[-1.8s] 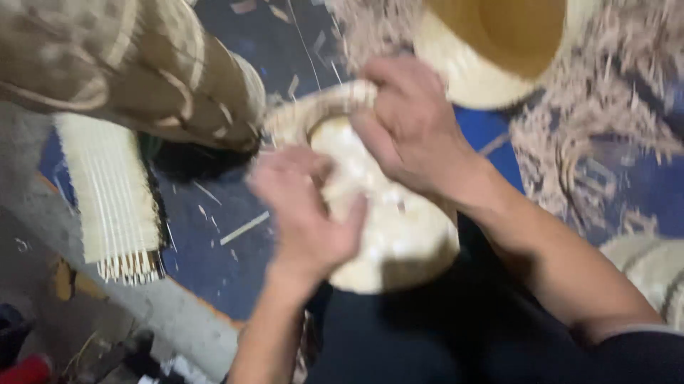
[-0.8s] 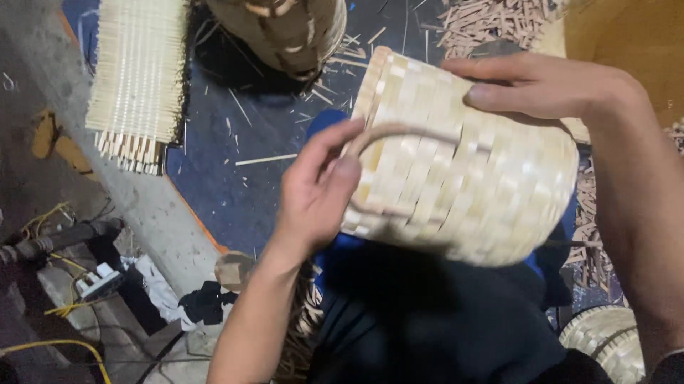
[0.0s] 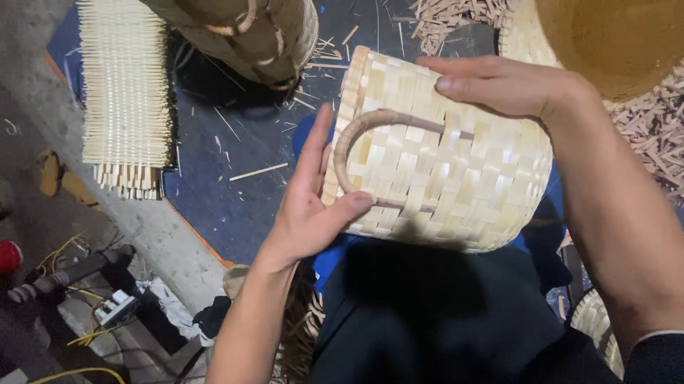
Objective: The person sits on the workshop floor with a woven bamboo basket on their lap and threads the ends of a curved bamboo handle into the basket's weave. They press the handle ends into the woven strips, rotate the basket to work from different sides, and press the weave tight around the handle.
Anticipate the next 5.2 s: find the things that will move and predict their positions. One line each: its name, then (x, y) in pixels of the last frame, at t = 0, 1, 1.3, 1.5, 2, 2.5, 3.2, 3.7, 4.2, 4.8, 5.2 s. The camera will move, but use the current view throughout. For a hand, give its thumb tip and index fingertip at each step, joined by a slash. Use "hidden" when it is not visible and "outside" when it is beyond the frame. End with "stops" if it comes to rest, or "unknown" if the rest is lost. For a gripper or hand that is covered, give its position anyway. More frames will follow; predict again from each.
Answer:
woven bamboo basket: (440, 151) (364, 147) (308, 162) (289, 183) (260, 189) (245, 172) (313, 136) (330, 186) (320, 173) (326, 187) (326, 190)
curved bamboo handle: (358, 144) (301, 229) (253, 251) (231, 270) hidden hidden hidden hidden hidden hidden hidden
curved bamboo handle: (528, 164) (528, 164) (526, 164) (517, 160) (461, 155) (311, 84) (415, 22) (468, 113) (481, 151) (376, 45) (357, 36)
left hand: (371, 196)/(333, 108) (280, 127)/(281, 84) (207, 179)/(191, 118) (175, 189)/(163, 150) (141, 194)/(142, 171) (152, 169)/(160, 141) (222, 102)/(251, 104) (261, 62)/(275, 75) (227, 54)/(240, 61) (303, 118)/(279, 86) (289, 122)/(274, 81)
right hand: (439, 89)/(422, 64) (505, 74)/(485, 35) (474, 202)/(470, 172) (484, 195)/(463, 177) (432, 145)/(410, 119) (279, 103)/(286, 108) (379, 51)/(352, 45) (425, 158)/(400, 162) (435, 192)/(425, 173) (376, 36)/(364, 8) (351, 33)/(354, 22)

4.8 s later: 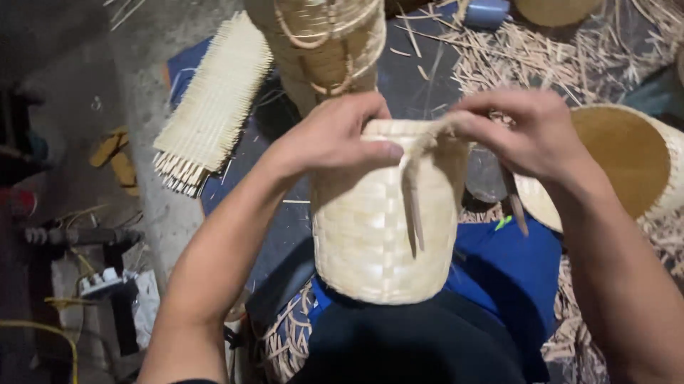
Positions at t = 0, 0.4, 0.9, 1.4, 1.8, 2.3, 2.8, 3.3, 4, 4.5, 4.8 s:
woven bamboo basket: (387, 211) (394, 208) (405, 216) (411, 214) (411, 209) (417, 213) (418, 212) (417, 208) (415, 211) (406, 219) (407, 216)
curved bamboo handle: (440, 139) (424, 121) (427, 133) (441, 131) (462, 108) (478, 96) (458, 112) (453, 114) (428, 146) (403, 144) (432, 124)
left hand: (394, 155)/(382, 132) (391, 151)/(387, 125) (407, 175)/(408, 122) (408, 187)/(398, 136) (405, 226)/(401, 190) (416, 220)/(398, 188) (423, 228)/(406, 190) (418, 251)/(400, 223) (429, 255)/(398, 216) (423, 147)/(424, 106) (391, 128)/(396, 122)
right hand: (460, 124)/(457, 107) (447, 116)/(449, 111) (444, 130)/(436, 119) (457, 126)/(453, 113) (488, 103)/(481, 105) (501, 89)/(492, 90) (476, 110)/(462, 109) (466, 115)/(456, 109) (438, 144)/(427, 142) (418, 135)/(402, 115) (460, 186)/(440, 124)

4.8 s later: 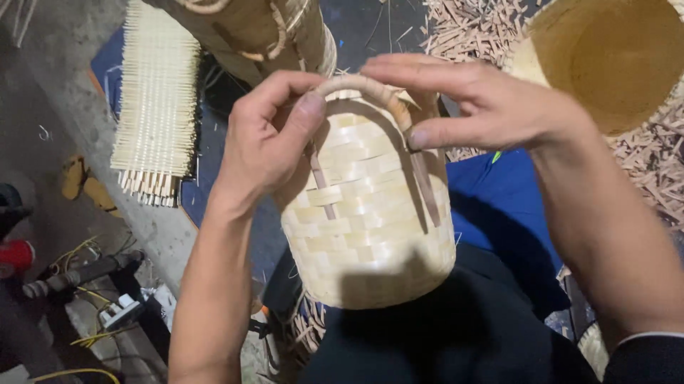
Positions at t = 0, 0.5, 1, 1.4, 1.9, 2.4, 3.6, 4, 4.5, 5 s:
woven bamboo basket: (366, 201) (376, 198) (386, 193) (396, 199) (393, 196) (415, 200) (400, 186) (403, 182) (404, 185) (392, 206)
curved bamboo handle: (358, 87) (364, 92) (364, 77) (344, 79) (333, 76) (384, 80) (375, 70) (352, 79) (375, 103) (355, 106)
left hand: (317, 101)/(324, 87) (328, 95)/(337, 80) (327, 66)/(375, 77) (309, 78)/(367, 75) (293, 79)/(353, 76) (352, 68)/(403, 82) (428, 221)/(419, 180) (447, 239)/(421, 204) (450, 250)/(426, 219) (326, 106)/(335, 97)
right hand: (416, 150)/(373, 79) (401, 156)/(368, 89) (381, 93)/(396, 78) (361, 85)/(380, 76) (350, 78)/(367, 67) (404, 87)/(420, 79) (378, 79)/(405, 80) (351, 92)/(387, 91) (390, 111)/(412, 103) (367, 103)/(402, 102)

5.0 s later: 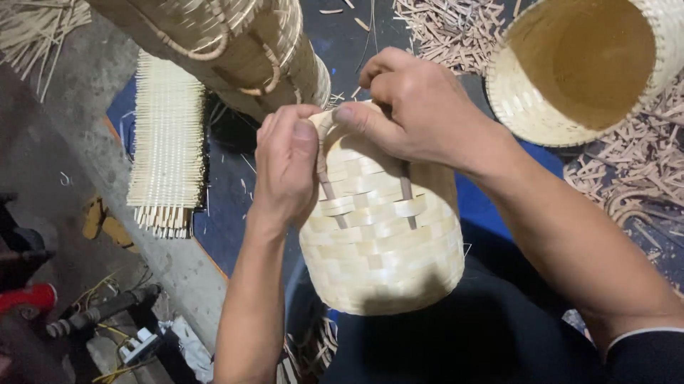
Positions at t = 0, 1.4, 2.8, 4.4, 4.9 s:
woven bamboo basket: (379, 213) (467, 183) (464, 183) hidden hidden
curved bamboo handle: (337, 119) (368, 182) (378, 181) hidden hidden
left hand: (307, 122)/(318, 111) (374, 206)/(367, 155) (396, 237)/(356, 156) unknown
right hand: (346, 116)/(382, 112) (469, 116)/(440, 92) (477, 127)/(453, 110) unknown

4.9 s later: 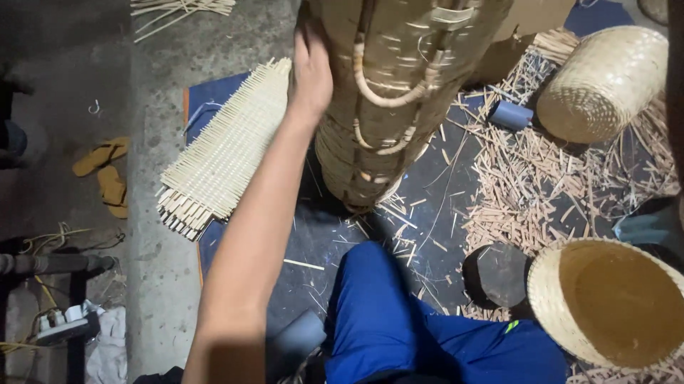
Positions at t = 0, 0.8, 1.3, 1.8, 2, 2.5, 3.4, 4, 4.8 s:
woven bamboo basket: (607, 304) (678, 285) outside (487, 236) (485, 247) (466, 246) (365, 235) (424, 246) (608, 310)
curved bamboo handle: hidden hidden hidden outside outside outside (509, 228) (510, 230) (616, 276)
curved bamboo handle: hidden hidden hidden outside outside outside (506, 230) (533, 241) hidden
left hand: (310, 28)/(309, 5) (339, 222)/(332, 209) (559, 356)/(595, 314) (448, 247)/(440, 239) (443, 253)/(439, 247) (426, 245)/(422, 232) (261, 244)/(277, 231) (322, 190)/(320, 192) (439, 315)/(447, 276)

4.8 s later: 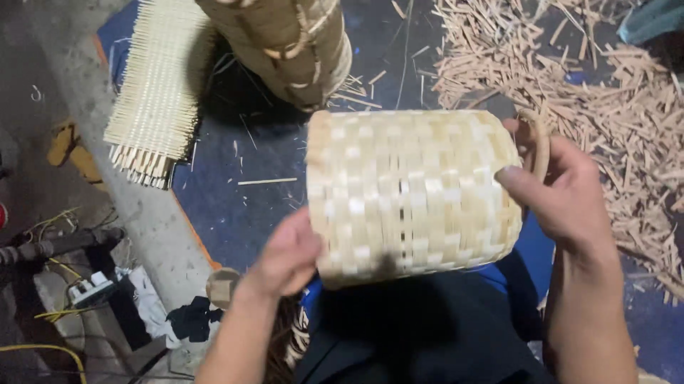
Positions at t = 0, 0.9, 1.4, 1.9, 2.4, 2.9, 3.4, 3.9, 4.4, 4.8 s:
woven bamboo basket: (411, 194) (489, 170) (481, 172) (481, 179) (483, 181) (492, 184) (504, 195) (494, 189) (495, 191) (493, 196)
curved bamboo handle: (538, 139) (596, 161) (558, 168) (560, 152) (542, 160) (548, 172) (554, 168) (531, 154) (535, 157) (529, 162)
left hand: (328, 235)/(349, 192) (441, 200)/(456, 168) (431, 185)/(451, 169) (432, 182)/(458, 159) (437, 178)/(461, 169) (442, 183)/(463, 165) (460, 220)/(478, 197) (457, 210)/(470, 186) (456, 213)/(472, 188) (456, 218)/(473, 185)
right hand: (509, 169)/(514, 137) (519, 188)/(560, 150) (470, 222)/(520, 163) (482, 231)/(534, 203) (487, 224)/(530, 217) (493, 230)/(538, 232) (496, 237)/(547, 229) (490, 230)/(533, 224) (490, 240)/(532, 229) (492, 242)/(534, 236)

